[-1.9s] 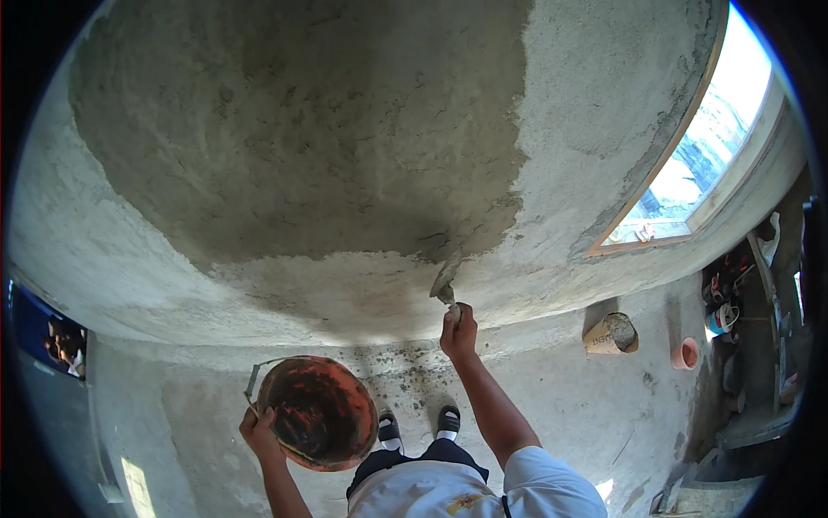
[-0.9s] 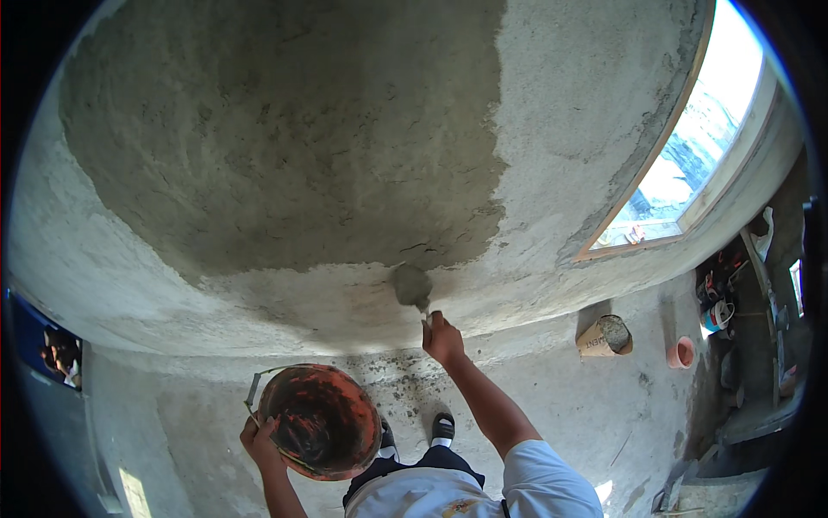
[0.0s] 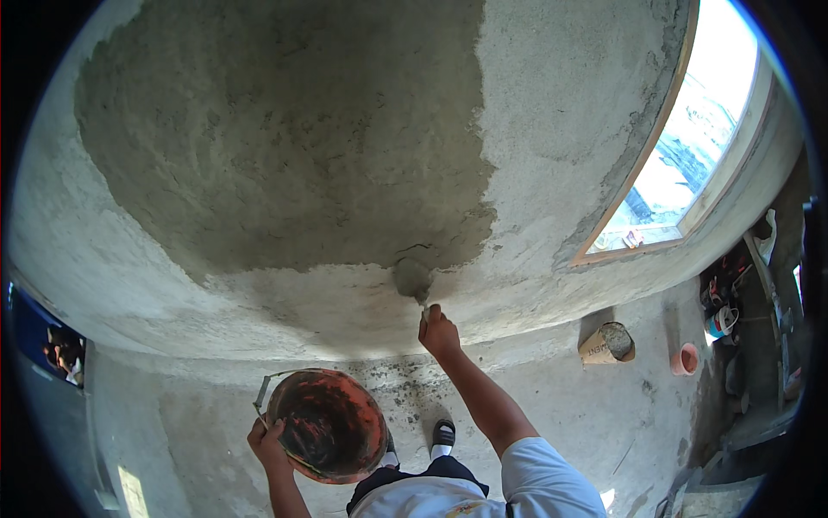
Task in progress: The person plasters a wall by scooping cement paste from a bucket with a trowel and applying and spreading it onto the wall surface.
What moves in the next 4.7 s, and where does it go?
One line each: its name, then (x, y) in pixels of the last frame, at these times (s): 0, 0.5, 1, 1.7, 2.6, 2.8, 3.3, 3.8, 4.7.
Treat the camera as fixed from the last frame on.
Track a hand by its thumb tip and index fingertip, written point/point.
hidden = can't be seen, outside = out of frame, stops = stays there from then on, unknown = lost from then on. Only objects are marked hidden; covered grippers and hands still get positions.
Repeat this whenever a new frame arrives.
orange cement-stained bucket: (326, 426) (326, 417) (339, 407) (333, 407) (349, 406) (349, 408) (355, 402) (348, 404) (346, 405)
metal trowel: (414, 282) (427, 285) (438, 279) (432, 289) (454, 264) (473, 249) (458, 258) (451, 266) (492, 246)
left hand: (280, 425)/(278, 413) (282, 414)/(278, 399) (292, 402)/(288, 388) (287, 403)/(284, 390) (304, 402)/(301, 389) (303, 402)/(301, 390) (313, 396)/(310, 385) (305, 396)/(302, 386) (305, 400)/(302, 386)
right hand: (423, 320)/(433, 309) (433, 322)/(444, 316) (438, 314)/(450, 310) (441, 323)/(448, 315) (480, 289)/(490, 281) (505, 268)/(514, 258) (490, 283)/(497, 272) (480, 294)/(489, 285) (500, 282)/(508, 278)

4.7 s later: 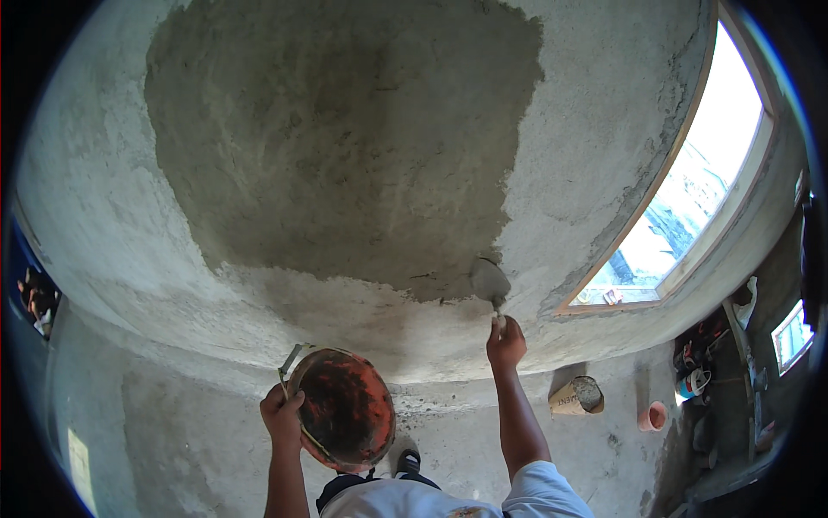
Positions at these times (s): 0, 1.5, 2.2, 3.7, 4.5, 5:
orange cement-stained bucket: (340, 409) (331, 393) (341, 381) (329, 376) (329, 383) (308, 364)
metal trowel: (492, 286) (448, 399) (342, 386) (339, 383) (310, 389) (320, 369)
left hand: (302, 398)/(301, 384) (294, 385)/(290, 378) (303, 370)/(294, 374) (282, 346)/(287, 331) (313, 376)/(292, 374) (255, 347)/(258, 327)
right hand: (494, 319)/(502, 316) (464, 429)/(470, 424) (372, 413)/(374, 397) (366, 403)/(365, 398) (321, 396)/(328, 406) (359, 392)/(353, 404)

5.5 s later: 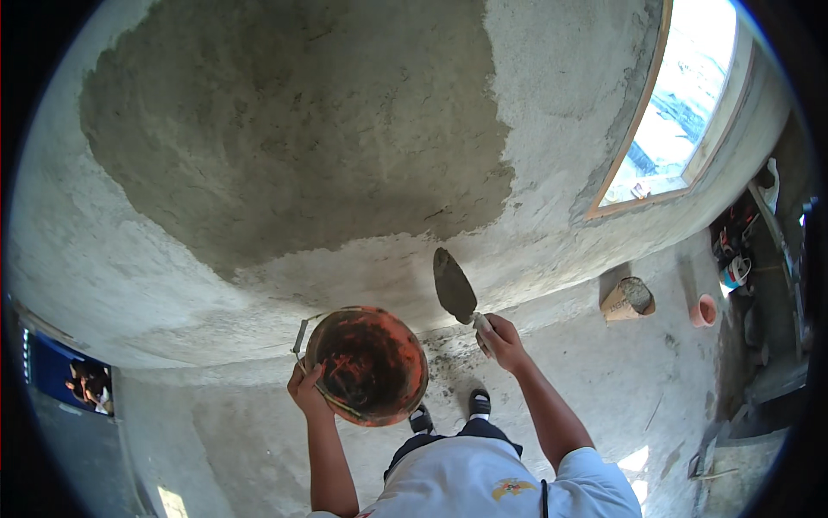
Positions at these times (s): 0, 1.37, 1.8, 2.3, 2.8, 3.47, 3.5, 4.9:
orange cement-stained bucket: (365, 366) (376, 405) (377, 409) (371, 408) (370, 409) (380, 409) (381, 409) (368, 397)
metal trowel: (458, 293) (449, 266) (402, 288) (416, 289) (407, 279) (439, 282) (438, 286) (449, 245)
left hand: (319, 370)/(313, 349) (335, 416)/(330, 405) (335, 419)/(330, 407) (333, 418)/(333, 416) (331, 418)/(331, 415) (341, 416)/(340, 412) (341, 417)/(340, 413) (331, 406)/(331, 402)
right hand: (480, 326)/(473, 332) (446, 300)/(453, 291) (422, 313)/(429, 305) (427, 313)/(437, 309) (416, 306)/(425, 302) (446, 308)/(456, 307) (445, 314)/(455, 313) (444, 278)/(453, 277)

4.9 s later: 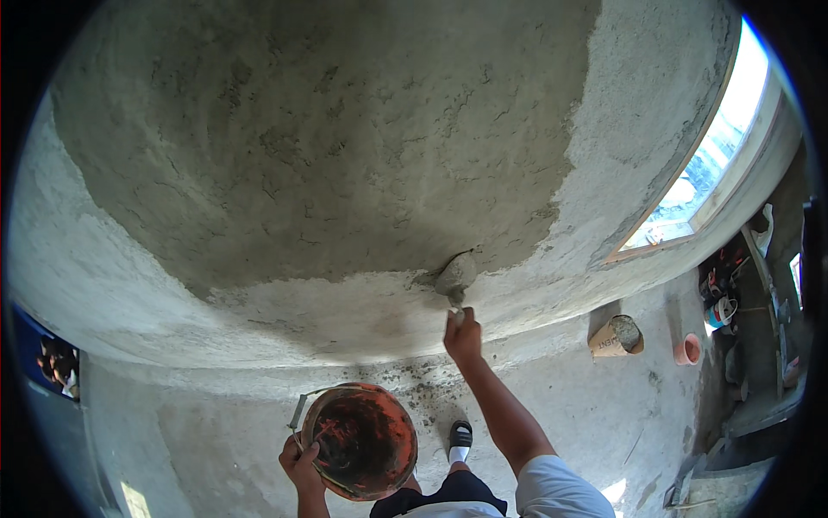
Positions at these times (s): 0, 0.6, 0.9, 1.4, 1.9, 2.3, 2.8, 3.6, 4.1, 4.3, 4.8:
orange cement-stained bucket: (358, 442) (365, 425) (363, 433) (370, 432) (371, 438) (371, 441) (382, 445) (378, 459) (395, 462) (401, 456) (412, 444)
metal trowel: (457, 278) (436, 285) (440, 283) (423, 311) (480, 251) (443, 287) (495, 273) (486, 279) (506, 248) (473, 269) (484, 257)
left hand: (317, 450)/(316, 445) (321, 429)/(316, 418) (314, 439)/(309, 423) (318, 437)/(312, 418) (322, 444)/(316, 432) (320, 451)/(312, 435) (333, 455)/(325, 441) (336, 476)/(326, 464) (350, 478)/(348, 478) (359, 473)/(358, 473) (371, 462)/(368, 457)
right hand: (447, 315)/(457, 314) (435, 316)/(446, 313) (441, 322)/(453, 318) (446, 338)/(461, 334) (510, 274)/(525, 271) (470, 316)/(480, 311) (506, 306)/(513, 306) (506, 311)/(514, 307) (522, 282)/(530, 278) (498, 303)/(505, 297) (506, 294)/(514, 290)

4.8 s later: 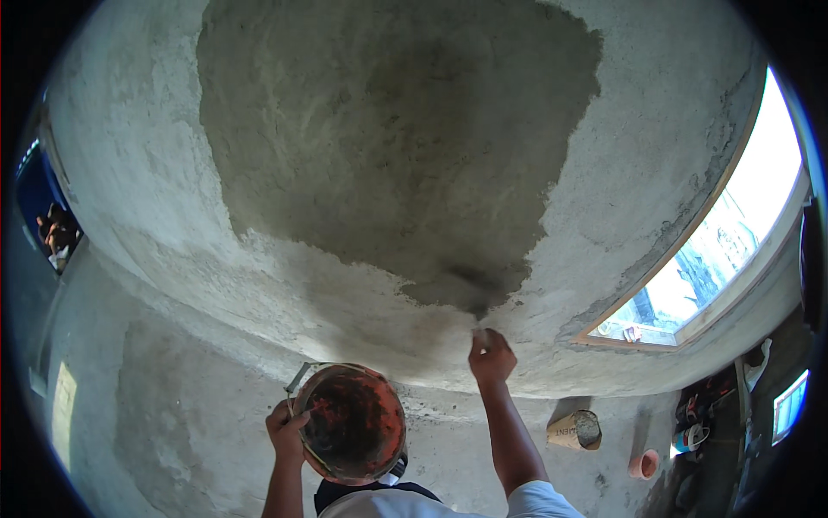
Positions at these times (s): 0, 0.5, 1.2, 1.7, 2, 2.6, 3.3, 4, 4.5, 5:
orange cement-stained bucket: (348, 423) (334, 413) (317, 405) (299, 392) (284, 396) (292, 378) (311, 373) (295, 385) (317, 384) (310, 387)
metal trowel: (468, 297) (470, 269) (439, 275) (405, 315) (416, 302) (450, 381) (460, 401) (511, 269) (494, 293) (452, 320)
left hand: (307, 422)/(307, 418) (299, 408)/(296, 399) (284, 398)/(284, 394) (262, 385)/(263, 379) (252, 380)/(252, 380) (249, 358)/(255, 344) (266, 352)/(272, 335) (252, 381)/(249, 367) (264, 379)/(261, 364) (261, 382)/(258, 366)
right hand: (476, 333)/(484, 333) (496, 299)/(509, 293) (462, 304)/(478, 300) (422, 343)/(431, 342) (438, 320)/(451, 319) (442, 407)/(437, 422) (443, 433)/(449, 435) (530, 309)/(540, 303) (519, 322)/(527, 314) (473, 347)/(481, 340)

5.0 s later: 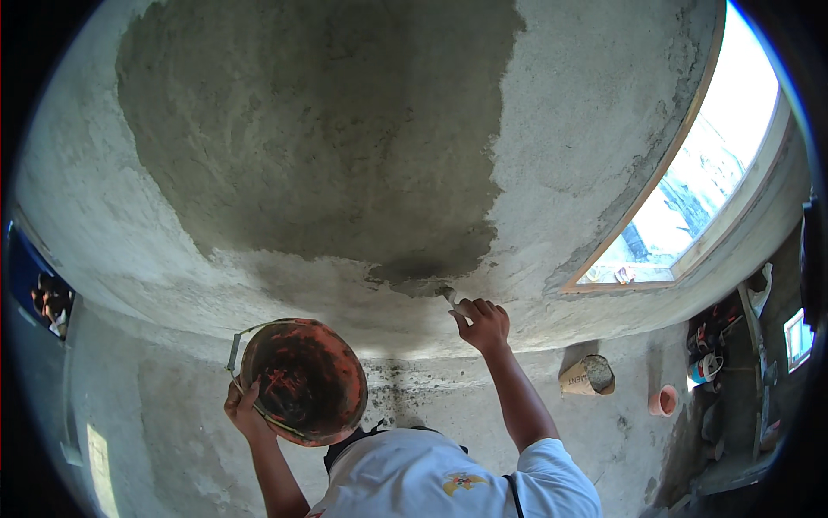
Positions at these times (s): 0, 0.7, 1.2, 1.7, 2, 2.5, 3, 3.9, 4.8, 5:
orange cement-stained bucket: (303, 382) (284, 395) (272, 409) (282, 414) (280, 412) (261, 409) (269, 403) (306, 404) (311, 408) (315, 409)
metal trowel: (430, 289) (445, 269) (438, 305) (417, 308) (456, 266) (441, 312) (428, 322) (452, 274) (458, 296) (460, 277)
left hand: (257, 387)/(252, 373) (238, 398)/(234, 384) (228, 413)/(225, 397) (233, 415)/(230, 400) (235, 414)/(233, 396) (216, 411)/(215, 393) (222, 401)/(224, 380) (254, 406)/(253, 388) (262, 413)/(258, 398) (271, 413)/(266, 397)
right hand: (456, 312)/(463, 304) (434, 305)/(433, 309) (419, 332)/(416, 340) (397, 323)/(391, 332) (427, 277)/(413, 282) (417, 325)/(404, 329) (408, 336)/(397, 345) (456, 300)/(468, 297) (467, 324)/(478, 320) (462, 305)/(473, 303)

